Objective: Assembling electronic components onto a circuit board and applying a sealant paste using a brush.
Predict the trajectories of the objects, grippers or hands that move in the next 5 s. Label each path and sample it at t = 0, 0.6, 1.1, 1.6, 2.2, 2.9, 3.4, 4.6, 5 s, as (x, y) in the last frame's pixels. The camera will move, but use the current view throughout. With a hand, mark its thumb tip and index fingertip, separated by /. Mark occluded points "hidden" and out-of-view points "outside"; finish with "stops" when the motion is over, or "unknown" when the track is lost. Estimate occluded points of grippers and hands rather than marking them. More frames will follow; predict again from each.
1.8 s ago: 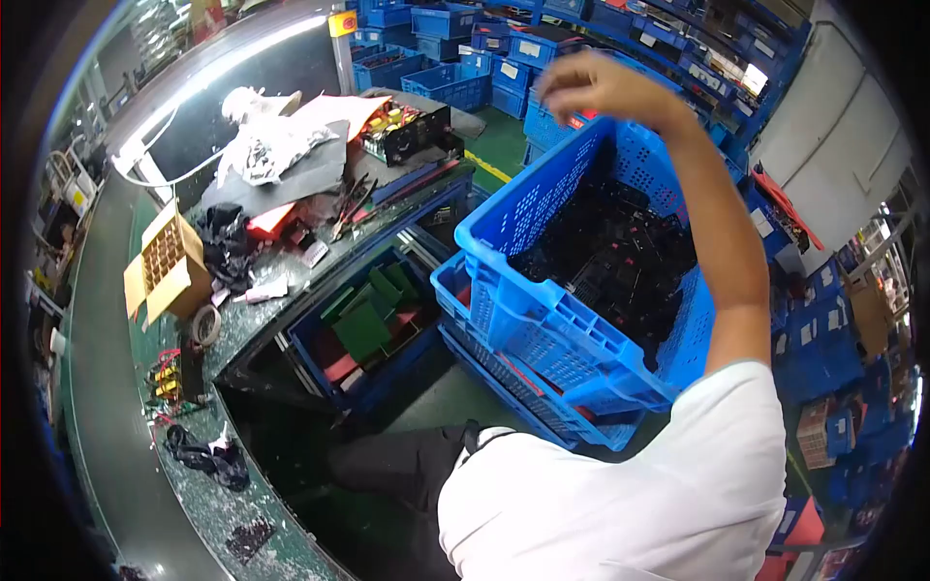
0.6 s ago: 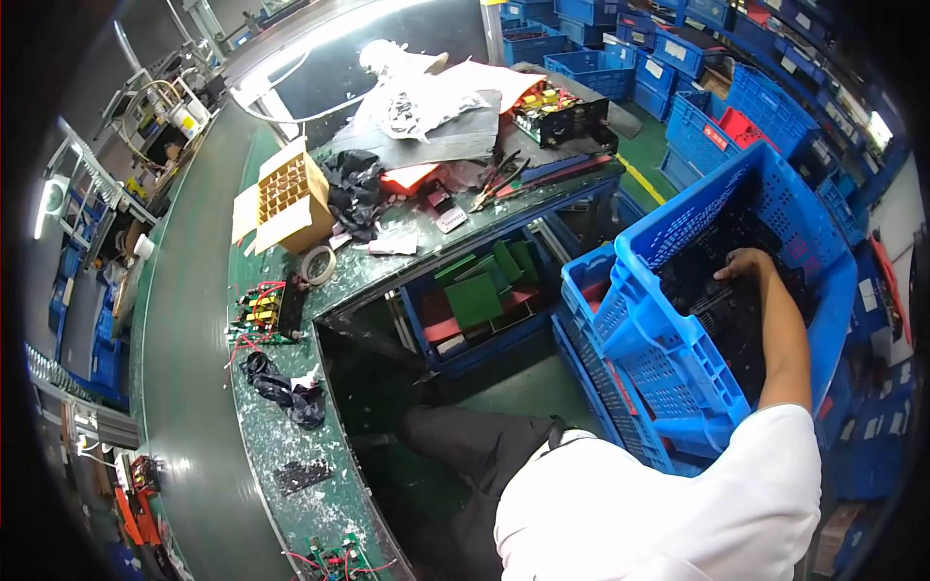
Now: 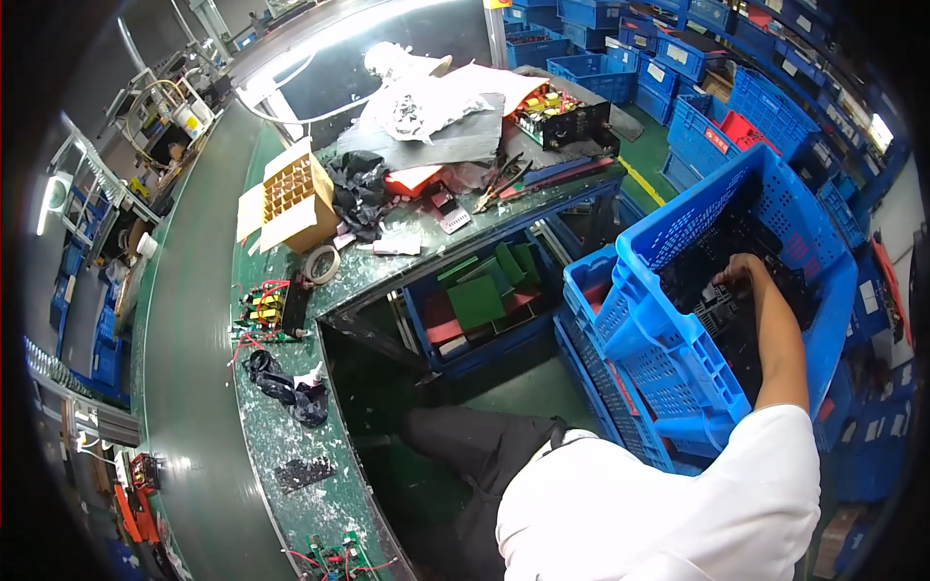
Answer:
black vented plastic end panel: hidden hidden (749, 258) (370, 184) (260, 463) (309, 517) (284, 498) (303, 519) (315, 521)
black socket panel with red switch: hidden hidden hidden hidden (310, 473) (299, 447) stops
green circuit board with red wires: (340, 562) outside outside outside (349, 578) stops
left hand: outside outside/(318, 577) outside (334, 567)/(317, 562) outside (311, 549)/(282, 548) (307, 537)/(284, 534) (313, 536)/(305, 530) (317, 536)/(311, 533)
right hand: (723, 284)/(722, 287) (714, 255)/(719, 254) (770, 240)/(773, 240) (392, 115)/(380, 104) (270, 442)/(275, 441) (305, 489)/(310, 494) (293, 497)/(280, 491) (319, 527)/(286, 510) (332, 524)/(296, 510)

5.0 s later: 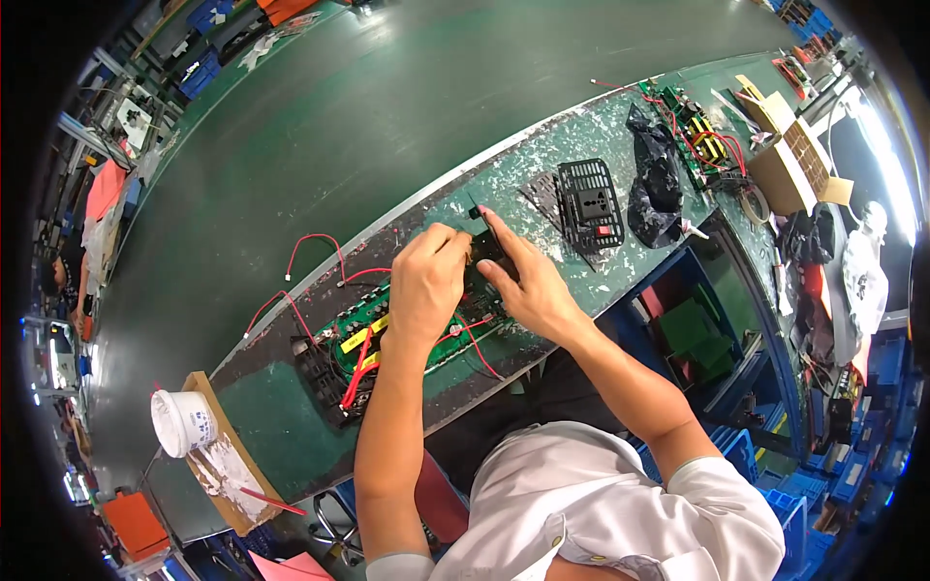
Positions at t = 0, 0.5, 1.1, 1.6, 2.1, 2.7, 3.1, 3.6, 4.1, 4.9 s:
black vented plastic end panel: (488, 244) (505, 238) (500, 240) (499, 230) (494, 234) (497, 236) (517, 241) (517, 241) (517, 241) (484, 246)
left hand: (463, 252)/(468, 242) (360, 278)/(366, 267) (324, 278)/(331, 264) (441, 281)/(452, 256) (461, 276)/(466, 258) (465, 270)/(469, 254) (442, 360)/(451, 331) (508, 331)/(514, 292) (486, 308)/(491, 295) (443, 255)/(448, 240)
right hand: (489, 269)/(493, 209) (492, 256)/(494, 211) (494, 254)/(494, 217) (490, 244)/(492, 209) (481, 247)/(480, 215) (483, 252)/(492, 215) (494, 381)/(509, 358) (521, 319)/(513, 316) (506, 289)/(516, 259) (485, 259)/(472, 217)

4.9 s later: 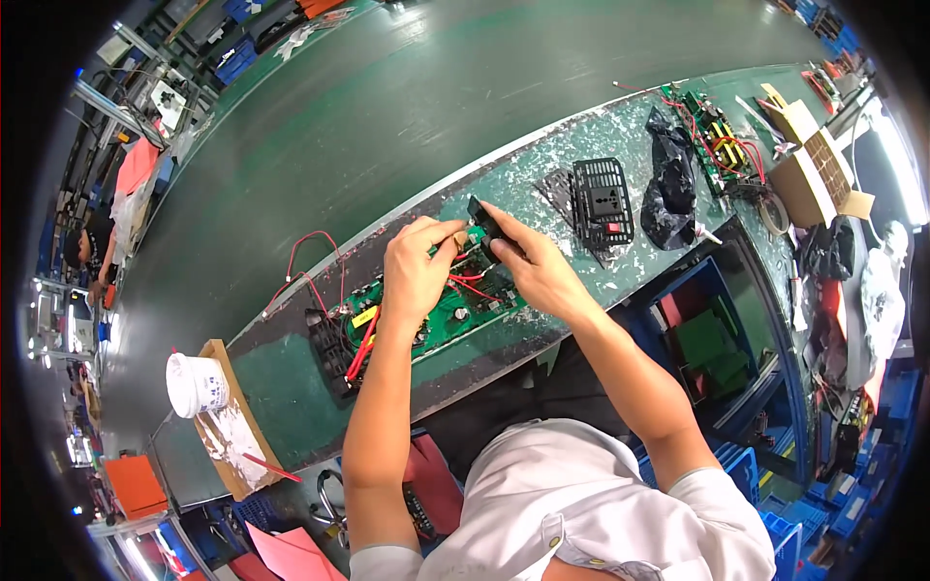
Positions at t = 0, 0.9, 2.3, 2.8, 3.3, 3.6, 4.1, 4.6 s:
black vented plastic end panel: (491, 232) (501, 232) (496, 226) (496, 226) (498, 233) (495, 245) (496, 247) (519, 253)
left hand: (454, 241)/(461, 227) (424, 281)/(423, 249) (521, 295)/(524, 232) (504, 286)/(510, 268) (453, 246)/(452, 234) (452, 247)/(457, 233) (458, 246)/(464, 233) (395, 245)/(368, 220)
right hand: (494, 247)/(484, 206) (497, 245)/(490, 204) (531, 282)/(531, 270) (525, 274)/(524, 279) (501, 243)/(490, 206) (498, 258)/(488, 216) (500, 259)/(489, 218) (523, 259)/(522, 215)

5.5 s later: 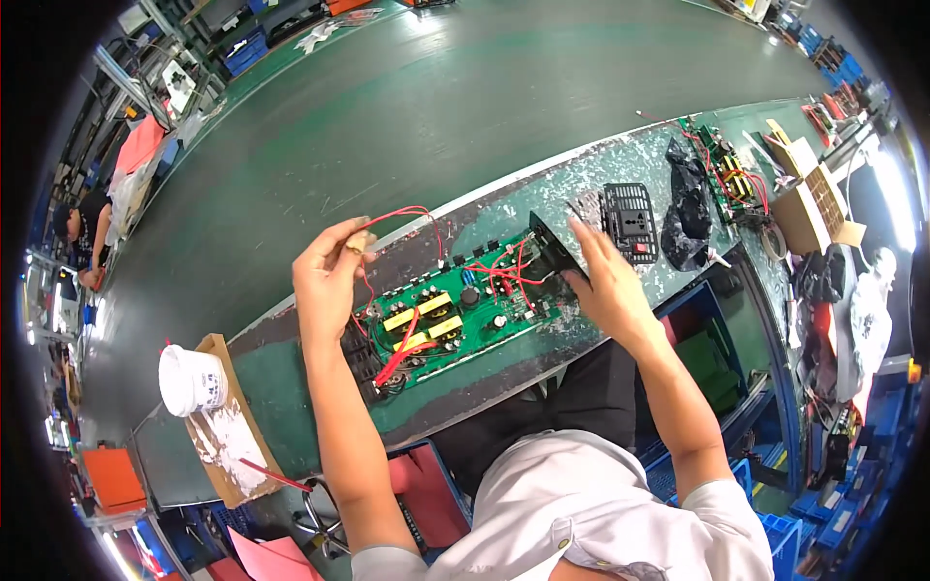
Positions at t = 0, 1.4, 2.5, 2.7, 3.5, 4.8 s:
left hand: (358, 240)/(363, 222) (463, 297)/(466, 273) (496, 312)/(499, 295) (498, 310)/(499, 294) (467, 304)/(466, 283) (481, 318)/(480, 310)
right hand: (570, 277)/(570, 228) (503, 270)/(490, 262) (535, 313)/(543, 311) (532, 316)/(543, 314) (511, 310)/(515, 311) (534, 313)/(541, 311)

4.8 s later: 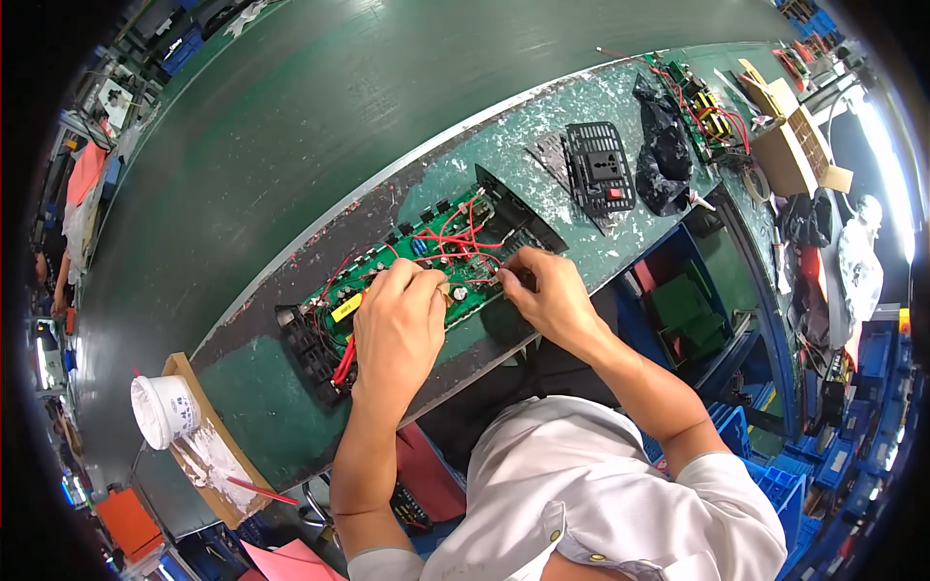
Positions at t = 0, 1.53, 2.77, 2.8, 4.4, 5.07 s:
black-wrapped sealant applicator with nozzle: (663, 150) (663, 150) (676, 207) (668, 211) (575, 286) (574, 287)
left hand: (441, 291)/(438, 282) (443, 296)/(445, 282) (521, 273)/(519, 220) (545, 272)/(549, 215) (467, 270)/(472, 257) (474, 270)/(476, 258)
right hand: (502, 276)/(510, 273) (502, 284)/(514, 282) (636, 218)/(638, 204) (627, 221)/(628, 207) (542, 275)/(547, 248) (534, 294)/(529, 274)

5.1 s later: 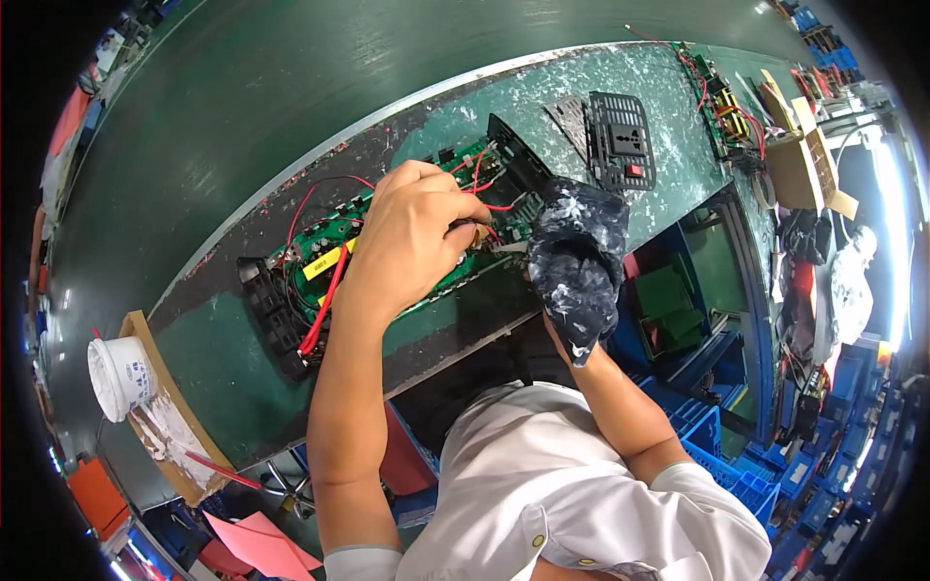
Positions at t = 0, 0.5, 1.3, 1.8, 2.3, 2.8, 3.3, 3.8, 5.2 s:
black socket panel with red switch: (620, 141) (620, 141) (609, 120) (633, 126) (653, 116) stops
black-wrapped sealant applicator with nozzle: (577, 264) (604, 271) (686, 108) stops
paste-stained black strip: (573, 128) (573, 128) (573, 128) (573, 128) (576, 133) (362, 153) (364, 182) (361, 194) (333, 168)
left hand: (474, 233)/(478, 219) (462, 239)/(472, 207) (322, 213)/(305, 167) (354, 242)/(350, 197) (399, 282)/(396, 233) (402, 285)/(374, 227) stops
right hand: (533, 267)/(529, 244) (581, 256)/(582, 220) (587, 156)/(598, 109) (638, 115)/(632, 67) (597, 167)/(609, 122) (382, 138)/(386, 127) (392, 177)/(389, 167) (403, 183)/(385, 181) (376, 161)/(359, 160)

